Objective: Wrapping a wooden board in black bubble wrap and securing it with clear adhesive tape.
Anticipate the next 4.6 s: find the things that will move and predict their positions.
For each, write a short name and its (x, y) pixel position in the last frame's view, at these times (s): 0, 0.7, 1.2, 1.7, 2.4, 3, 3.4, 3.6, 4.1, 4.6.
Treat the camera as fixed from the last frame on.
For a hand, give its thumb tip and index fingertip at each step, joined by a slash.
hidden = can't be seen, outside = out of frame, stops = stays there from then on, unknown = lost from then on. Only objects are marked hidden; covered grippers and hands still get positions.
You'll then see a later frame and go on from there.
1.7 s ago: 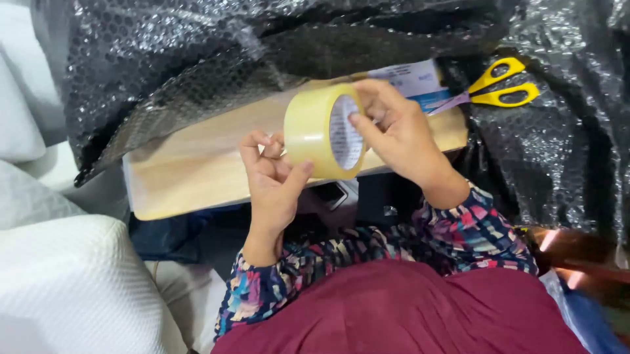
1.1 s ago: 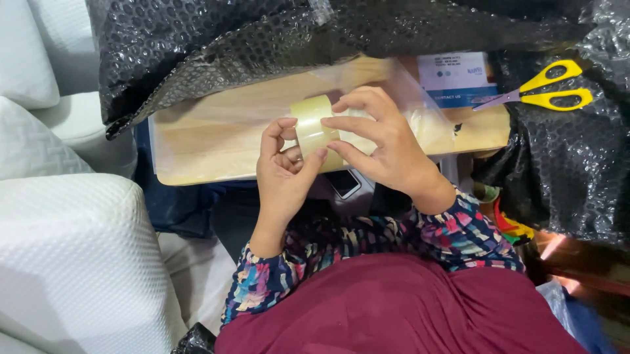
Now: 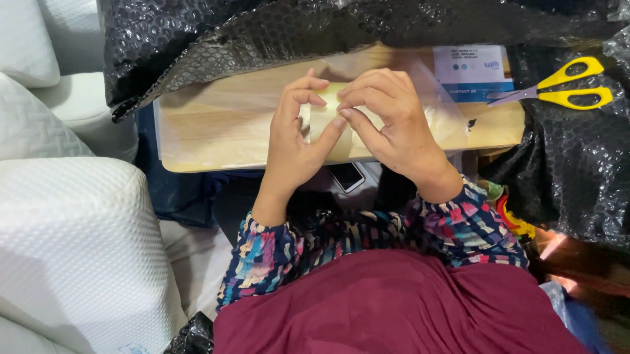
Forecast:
roll of clear tape: (330, 122) (331, 125) (333, 129) (338, 128) (338, 115) (329, 111) (332, 110) (336, 111) (333, 112) (331, 111)
yellow-handled scissors: (557, 89) (557, 89) (557, 89) (557, 89) (557, 89) (557, 89) (555, 83) (554, 85) (551, 98) (553, 110)
left hand: (344, 119)/(322, 107) (344, 124)/(324, 109) (343, 130)/(323, 104) (349, 143)/(319, 116) (321, 92)/(331, 101) (319, 85)/(315, 120) (317, 80)/(336, 83) (316, 85)/(338, 79) (330, 91)/(335, 72) (332, 94)/(337, 73)
right hand: (340, 108)/(340, 109) (343, 108)/(342, 115) (328, 114)/(339, 117) (335, 82)/(352, 92) (326, 88)/(341, 76) (582, 195)/(604, 219) (581, 92)/(560, 73) (578, 85)/(565, 72) (576, 108)/(559, 85) (571, 105)/(562, 87)

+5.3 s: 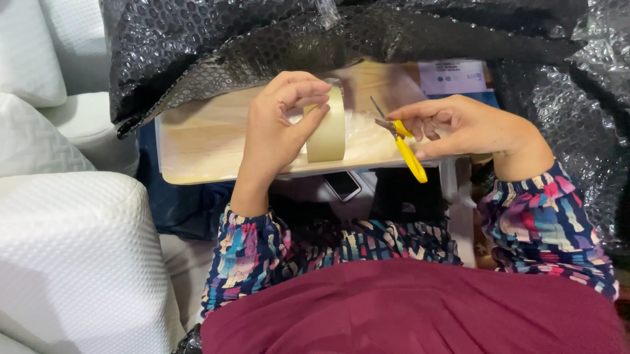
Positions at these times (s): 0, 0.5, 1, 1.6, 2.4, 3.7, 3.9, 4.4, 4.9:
yellow-handled scissors: (402, 138) (415, 135) (409, 130) (412, 109) (402, 109) (400, 104) (399, 104) (396, 106) (394, 107)
right hand: (417, 155)/(388, 118) (424, 162)/(388, 114) (409, 158)/(386, 117) (418, 133)/(398, 103) (409, 128)/(389, 104) (407, 111)/(391, 102) (408, 109)/(391, 101) (404, 117)/(385, 103) (402, 117)/(383, 103)

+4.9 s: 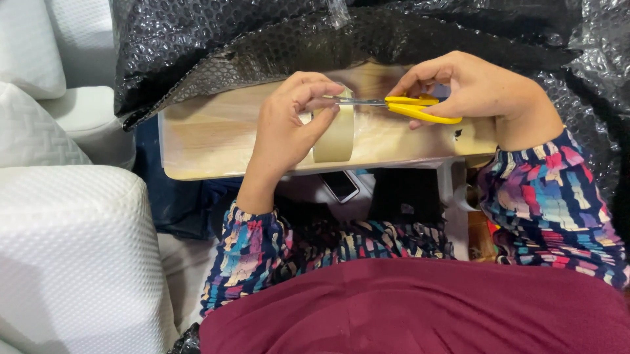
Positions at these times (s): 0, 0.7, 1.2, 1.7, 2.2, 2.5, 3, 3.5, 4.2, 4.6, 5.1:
roll of clear tape: (334, 125) (333, 125) (334, 126) (334, 126) (336, 127) (381, 112) (358, 121) (342, 132) stops
yellow-handled scissors: (402, 105) (393, 103) (386, 102) (385, 100) (412, 102) (433, 102) (423, 109) stops
short strip of clear tape: hidden hidden hidden hidden (344, 61) (369, 36) (311, 64) (326, 81) (241, 100) (211, 80) (201, 44)
black bubble wrap package: (340, 32) (340, 32) (340, 32) (340, 32) (340, 32) (340, 32) (340, 32) (340, 32) (340, 32) (340, 32) (341, 13)
left hand: (335, 107)/(343, 93) (334, 109)/(344, 92) (336, 108)/(345, 94) (337, 106)/(345, 93) (340, 104)/(342, 66) (380, 88)/(364, 48) (322, 113)/(310, 69) (318, 109)/(323, 87) (246, 139)/(246, 110) (137, 133)/(86, 119) (115, 88)/(122, 88)
right hand: (407, 116)/(388, 103) (397, 117)/(381, 102) (390, 110)/(375, 97) (392, 107)/(376, 97) (414, 109)/(409, 100) (445, 113)/(442, 93) (430, 124)/(431, 105) (387, 95)/(389, 79) (253, 94)/(238, 73) (227, 78)/(220, 71) (217, 48)/(214, 47)

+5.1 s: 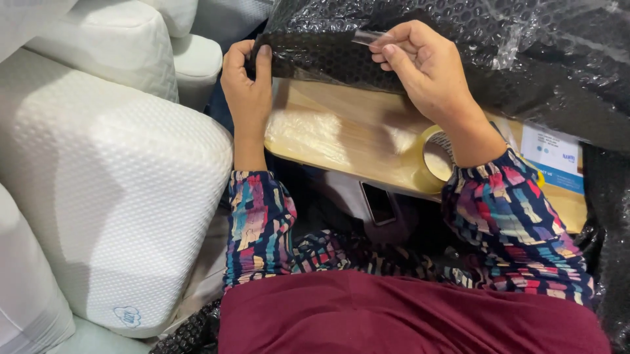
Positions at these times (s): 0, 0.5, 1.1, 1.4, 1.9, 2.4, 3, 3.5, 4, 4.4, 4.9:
short strip of clear tape: (372, 38) (383, 19) (379, 23) (367, 28) (300, 12) (280, 10) (288, 8) (289, 10) (291, 6) (297, 5) (293, 18)
black bubble wrap package: (497, 54) (497, 51) (502, 45) (498, 43) (498, 38) (491, 40) (486, 38) stops
left hand: (264, 48)/(263, 50) (269, 33)/(262, 40) (272, 33)/(276, 24) stops
right hand: (387, 47)/(381, 45) (401, 31)/(392, 30) (393, 35)/(390, 30) (382, 38)/(380, 34) (317, 9)/(313, 13) (299, 2)/(299, 23) (305, 13)/(301, 35) (298, 17)/(292, 17) (302, 7)/(291, 7) (305, 11)/(300, 9) (291, 33)/(297, 30)

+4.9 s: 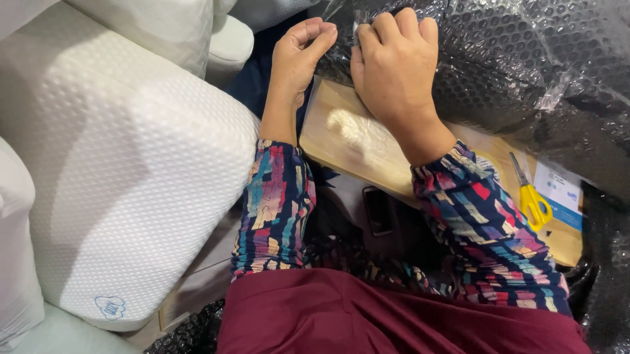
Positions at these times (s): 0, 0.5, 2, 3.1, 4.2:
roll of clear tape: (482, 169) (482, 169) (482, 169) (482, 169) (550, 196)
black bubble wrap package: (537, 79) (538, 78) (543, 81) (542, 108) (542, 108)
left hand: (335, 32)/(336, 29) (335, 31)/(336, 28) (334, 35)/(343, 24) (365, 53)/(366, 26) (433, 193)/(428, 191)
right hand: (359, 39)/(367, 37) (351, 71)/(357, 43) (407, 19)/(379, 2) (428, 59)/(426, 37) (477, 211)/(484, 189)

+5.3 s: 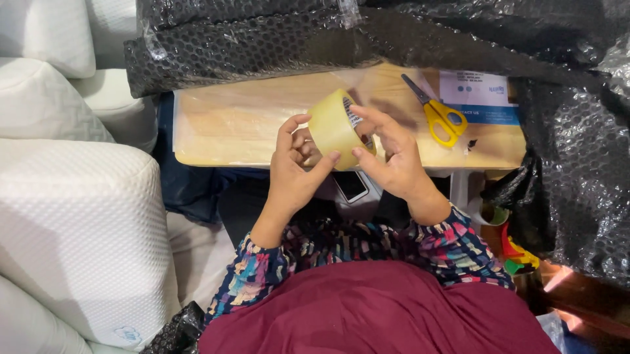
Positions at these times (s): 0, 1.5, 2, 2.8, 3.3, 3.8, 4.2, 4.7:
roll of clear tape: (341, 130) (342, 131) (340, 138) (344, 141) (341, 145) (340, 148) (344, 141) (344, 144)
left hand: (332, 156)/(306, 119) (342, 157)/(334, 106) (339, 129)/(336, 122) (347, 137)/(332, 108) (350, 158)/(327, 119) (337, 127)/(334, 127) (336, 117)/(345, 122) (334, 123)/(345, 113)
right hand: (353, 147)/(354, 107) (364, 107)/(363, 108) (357, 115)/(352, 112) (350, 119)/(359, 86) (361, 104)/(376, 76) (350, 110)/(357, 72) (349, 104)/(354, 66) (450, 126)/(453, 115)

